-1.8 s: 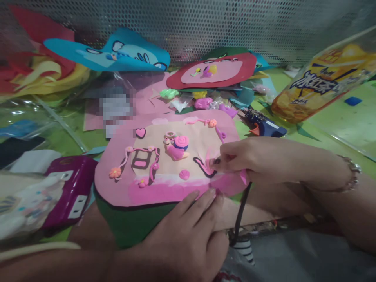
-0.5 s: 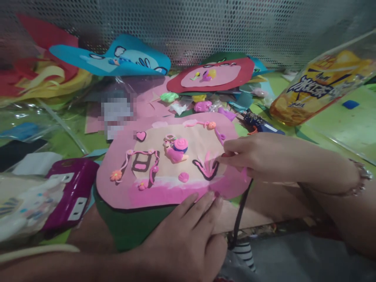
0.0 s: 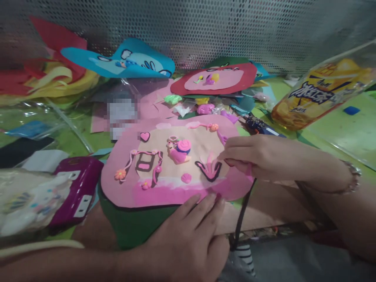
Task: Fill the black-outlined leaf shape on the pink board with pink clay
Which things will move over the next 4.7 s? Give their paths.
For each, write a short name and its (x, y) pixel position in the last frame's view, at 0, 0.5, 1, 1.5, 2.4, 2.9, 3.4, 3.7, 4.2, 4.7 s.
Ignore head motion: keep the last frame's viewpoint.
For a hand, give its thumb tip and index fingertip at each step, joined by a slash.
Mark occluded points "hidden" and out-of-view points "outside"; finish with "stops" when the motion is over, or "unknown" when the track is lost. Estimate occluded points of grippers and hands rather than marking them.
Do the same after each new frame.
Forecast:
pink clay sculpting tool: hidden (240, 165) (246, 155) (245, 155) (244, 142) (249, 136) (247, 140) (246, 136) (242, 137) (243, 140)

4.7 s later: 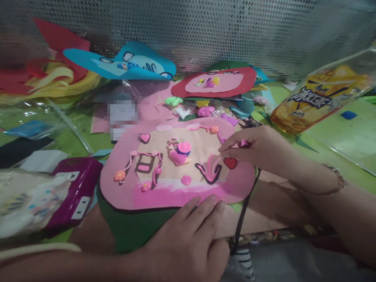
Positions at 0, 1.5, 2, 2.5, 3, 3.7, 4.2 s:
pink clay sculpting tool: (244, 143) (232, 160) (228, 168) (228, 171) (228, 171) (226, 170) (230, 167)
right hand: (223, 151)/(222, 153) (223, 165)/(217, 169) (223, 168)/(214, 176) (224, 167)/(213, 176) (226, 166)/(213, 174) (228, 163)/(213, 172) (232, 158)/(211, 168)

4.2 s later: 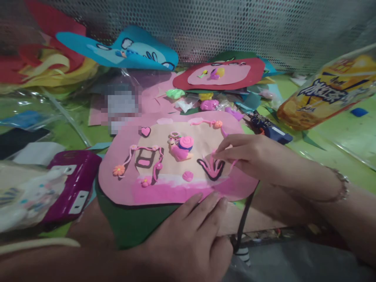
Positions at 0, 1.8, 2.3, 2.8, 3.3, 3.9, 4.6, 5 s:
pink clay sculpting tool: (233, 163) hidden hidden hidden hidden hidden (301, 181) (277, 176)
left hand: (217, 234)/(213, 243) (219, 237)/(214, 246) (218, 237)/(215, 246) (219, 237)/(213, 245) (218, 236)/(213, 244) (218, 238)/(212, 246) (209, 197)/(209, 217) (213, 197)/(210, 216)

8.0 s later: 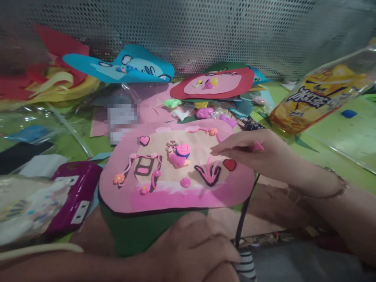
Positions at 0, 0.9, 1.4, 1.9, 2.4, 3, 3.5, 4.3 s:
pink clay sculpting tool: (257, 146) (250, 148) (247, 146) (247, 147) (252, 145) (252, 131) (250, 131) (249, 130)
left hand: (232, 257)/(223, 274) (214, 244)/(212, 248) stops
right hand: (219, 153)/(211, 154) (217, 159)/(212, 161) (217, 166)/(230, 165) (217, 163)/(211, 159) (222, 162)/(209, 153) (228, 152)/(220, 145) (234, 151)/(233, 149) (230, 146)/(241, 156)

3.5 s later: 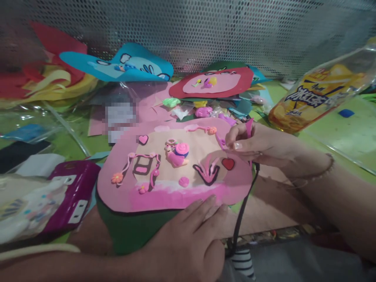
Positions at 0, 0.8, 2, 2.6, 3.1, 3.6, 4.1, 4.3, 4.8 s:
pink clay sculpting tool: (248, 129) (247, 129) (243, 132) (244, 133) (244, 129) (243, 128) (242, 131) (237, 132) (232, 136)
right hand: (232, 149)/(231, 147) (228, 145)/(239, 155) (225, 161)/(222, 158) (223, 159)/(220, 155) (220, 147)/(217, 147) (220, 142)/(216, 148) (221, 155)/(224, 154) (219, 142)/(221, 157) (219, 155)/(223, 157)

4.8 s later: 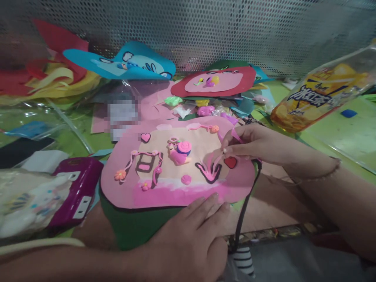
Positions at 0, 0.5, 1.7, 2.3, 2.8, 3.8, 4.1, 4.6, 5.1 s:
pink clay sculpting tool: (235, 135) (231, 152) (226, 155) (226, 156) (229, 154) hidden hidden (232, 146) (231, 149)
right hand: (222, 153)/(226, 155) (215, 155)/(210, 160) (214, 159)/(209, 162) (218, 157)/(209, 163) (225, 154)/(215, 161) (230, 153)/(217, 161) (231, 152)/(223, 162) (236, 155)/(226, 166) (234, 159)/(225, 166)

